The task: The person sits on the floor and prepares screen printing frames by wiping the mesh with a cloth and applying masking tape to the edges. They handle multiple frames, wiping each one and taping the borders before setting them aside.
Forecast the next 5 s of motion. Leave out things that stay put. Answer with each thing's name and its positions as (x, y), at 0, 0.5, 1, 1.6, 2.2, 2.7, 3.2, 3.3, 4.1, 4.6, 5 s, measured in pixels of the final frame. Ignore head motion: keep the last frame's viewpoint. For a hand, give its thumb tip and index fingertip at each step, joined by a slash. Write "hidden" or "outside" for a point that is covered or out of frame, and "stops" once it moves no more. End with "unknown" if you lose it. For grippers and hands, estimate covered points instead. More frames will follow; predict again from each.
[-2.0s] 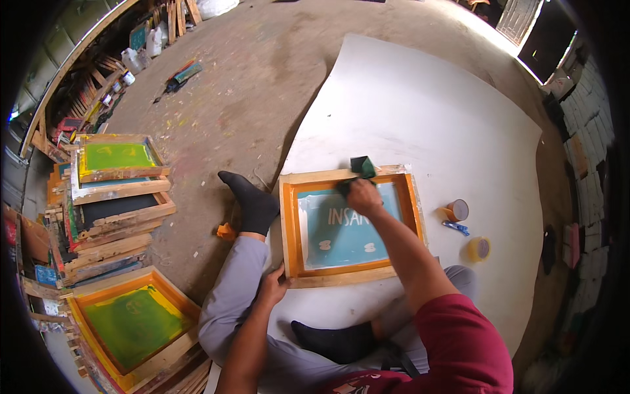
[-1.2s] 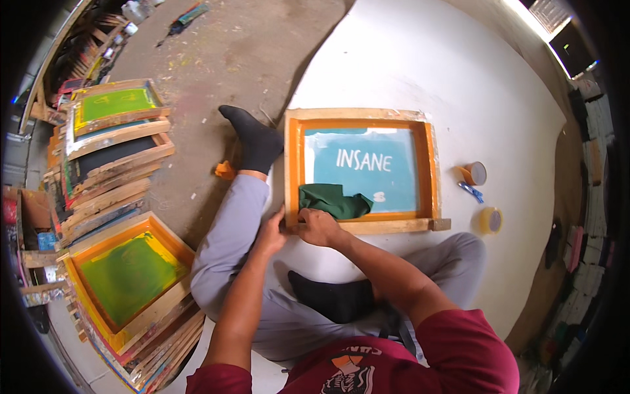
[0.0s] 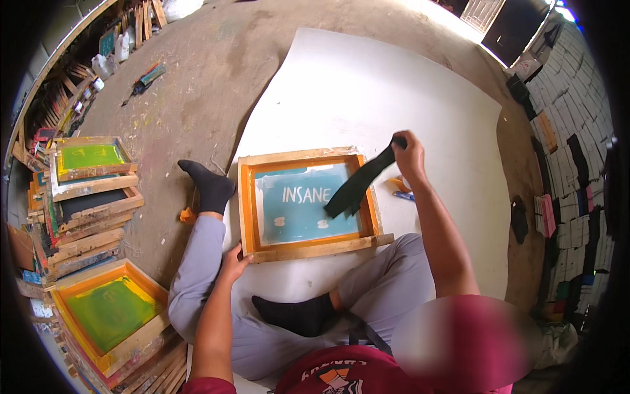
wooden screen frame with blue INSANE mesh: (308, 204) (307, 204) (301, 197) (333, 176) (328, 198) (326, 178) (301, 191) (281, 195) (243, 178) (244, 191) (210, 192)
dark green cloth: (360, 181) (391, 130) (381, 143) stops
left hand: (253, 258)/(246, 238) (251, 258)/(243, 240) (249, 258)/(237, 237) (262, 184)/(246, 166) (247, 171)/(239, 154) (226, 165)/(226, 160) (106, 167)/(126, 154) (82, 184)/(104, 166) (146, 210)/(148, 203) (179, 242)/(167, 232) (174, 265)/(155, 256)
right hand: (395, 143)/(395, 136) (397, 132)/(402, 121) (363, 190)/(373, 193) (383, 138)/(374, 111) (391, 199)/(427, 188) (400, 195)/(410, 181) (455, 161)/(457, 144) (450, 150)/(451, 143) (343, 137)/(349, 139) (310, 146)/(317, 140) (260, 126)/(264, 120)

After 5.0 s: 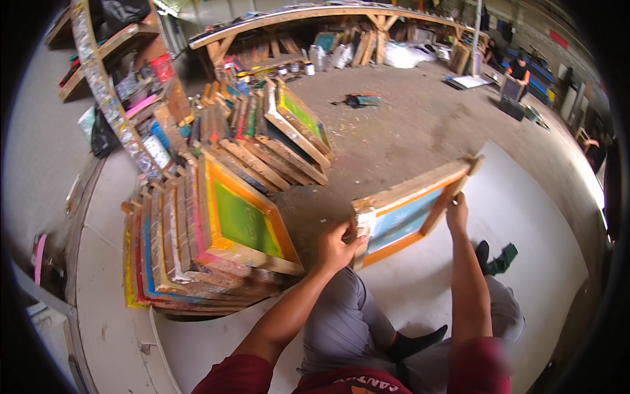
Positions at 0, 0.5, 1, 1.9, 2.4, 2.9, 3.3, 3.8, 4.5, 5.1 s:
wooden screen frame with blue INSANE mesh: (408, 215) (409, 209) (334, 172) (261, 210) (258, 212) (260, 211) (257, 217) stops
wooden screen frame with green mesh and yellow designs: (303, 116) (303, 116) (303, 116) (303, 116) (303, 116) (303, 116) (303, 116) (303, 116) (301, 113) (308, 98)
left hand: (370, 236)/(360, 221) (366, 237)/(356, 225) (329, 228)/(313, 218) (280, 253)/(266, 254) (281, 257)/(264, 252) (284, 266)/(263, 259) (320, 221)/(312, 212) (324, 148)/(319, 145) (279, 121)/(279, 127) (300, 106)/(309, 109)
right hand: (452, 198)/(455, 195) (401, 191)/(417, 187) (316, 165)/(331, 145) (234, 215)/(245, 191) (231, 214)/(241, 191) (229, 211)/(242, 197) (309, 197)/(318, 189) (338, 161)/(341, 154) (280, 110)/(289, 116) (305, 102)/(309, 108)

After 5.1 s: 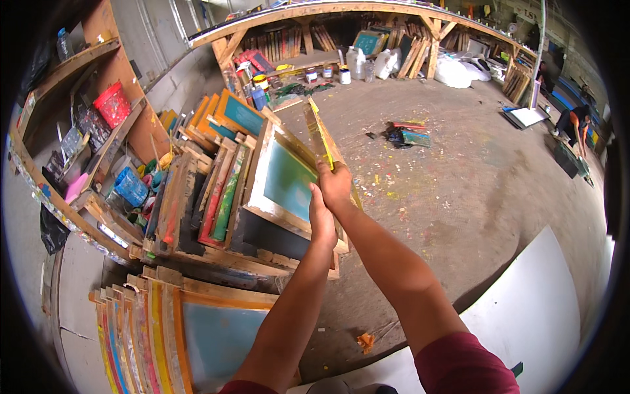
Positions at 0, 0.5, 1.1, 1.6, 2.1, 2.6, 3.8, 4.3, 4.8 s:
wooden screen frame with green mesh and yellow designs: (328, 150) (395, 156) (488, 300) (489, 340) (466, 348) (445, 357) (438, 373) (431, 370) (438, 376)
left hand: (305, 185)/(325, 178) (389, 180)/(389, 183) (463, 326)/(457, 316) (460, 370)/(459, 363) (430, 390)/(429, 375) outside (386, 387)/(392, 371) (380, 387)/(387, 372) (401, 388)/(405, 371)
right hand: (320, 163)/(326, 169) (419, 216)/(423, 206) (452, 384)/(469, 374) outside outside outside outside outside outside

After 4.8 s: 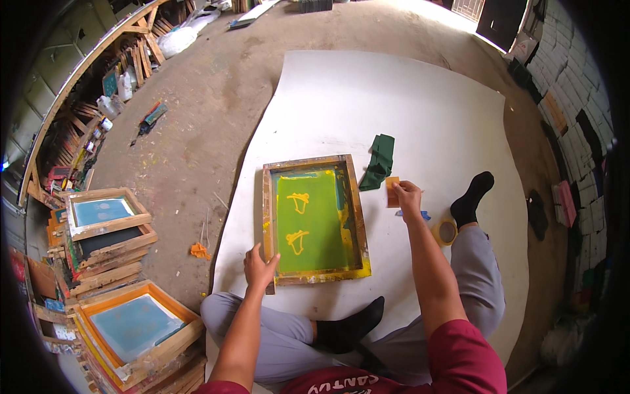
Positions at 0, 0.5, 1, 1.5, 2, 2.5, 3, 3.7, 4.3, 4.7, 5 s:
orange-brown tape roll: (394, 192) (288, 228) (281, 241) (334, 244) (385, 257) (380, 253) (380, 252) (378, 250) (384, 249) stops
blue utility knife: (421, 215) (421, 215) (421, 215) (421, 215) (421, 215) (421, 215) (421, 215) (421, 215) (421, 215) (404, 216) (404, 218)
left hand: (275, 257)/(258, 244) (291, 213)/(281, 199) (260, 214)/(258, 218) (260, 237)/(261, 239) (271, 261)/(270, 263) (272, 264)/(270, 266) stops
right hand: (391, 183)/(390, 185) (290, 206)/(292, 211) (284, 245)/(293, 213) (336, 250)/(331, 230) (381, 265)/(381, 249) (377, 261)/(376, 246) (378, 258)/(377, 244) (373, 256)/(375, 234) (375, 241)/(382, 223) (411, 221)/(414, 211) (402, 226)/(408, 219)

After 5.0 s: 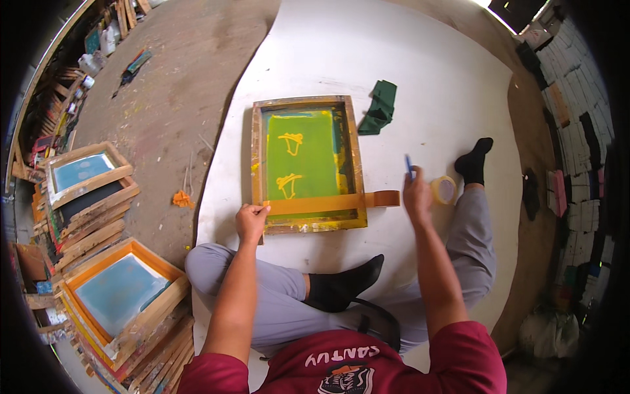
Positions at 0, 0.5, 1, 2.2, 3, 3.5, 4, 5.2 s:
orange-brown tape roll: (387, 199) (387, 199) (387, 199) (391, 195) (420, 155) stops
blue utility knife: (409, 168) (365, 205) (362, 209) (399, 189) (409, 177) stops
strip of orange-brown tape: hidden hidden hidden (320, 203) (317, 182) (313, 155) (306, 170) (310, 208)
left hand: (268, 208)/(262, 210) (269, 206)/(263, 210) (269, 206)/(263, 210) (267, 207)/(260, 211) (311, 165)/(303, 160) (283, 140)/(277, 137) (248, 159)/(245, 161) (264, 209)/(261, 207)
right hand: (405, 178)/(412, 171) (367, 218)/(368, 195) (364, 223)/(365, 200) (393, 199)/(397, 195) (370, 176)/(381, 159) (329, 177)/(328, 173) (363, 179)/(361, 179) (361, 207)/(365, 206)

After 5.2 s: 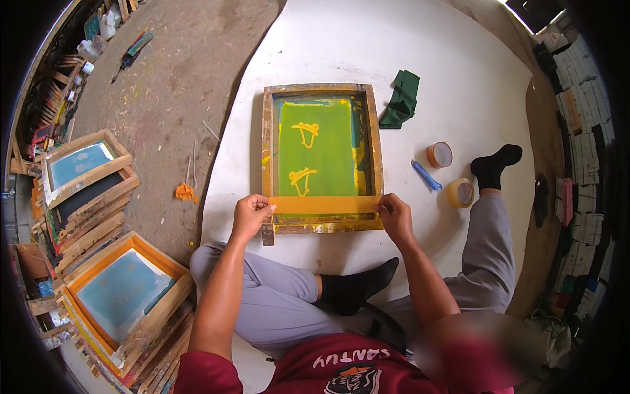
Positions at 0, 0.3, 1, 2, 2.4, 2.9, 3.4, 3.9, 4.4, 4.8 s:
strip of orange-brown tape: (323, 205) (326, 207) (341, 188) (347, 188) (338, 188) (329, 191) (325, 197) (324, 211) stops
left hand: (274, 205)/(270, 203) (269, 204)/(264, 198) (345, 196)/(347, 170) (282, 197)/(282, 193) (276, 192)/(275, 188) (273, 191)/(261, 179) (272, 199)/(271, 197) (277, 209)/(276, 205) (276, 212)/(276, 211) (271, 219)/(277, 217)
right hand: (377, 206)/(381, 205) (379, 207)/(377, 204) (365, 191)/(359, 189) (416, 177)/(423, 156) (402, 179)/(405, 180) (391, 190)/(397, 186) (380, 193)/(380, 190) (377, 207)/(374, 203) (376, 210)/(374, 206) (374, 215)/(370, 216)

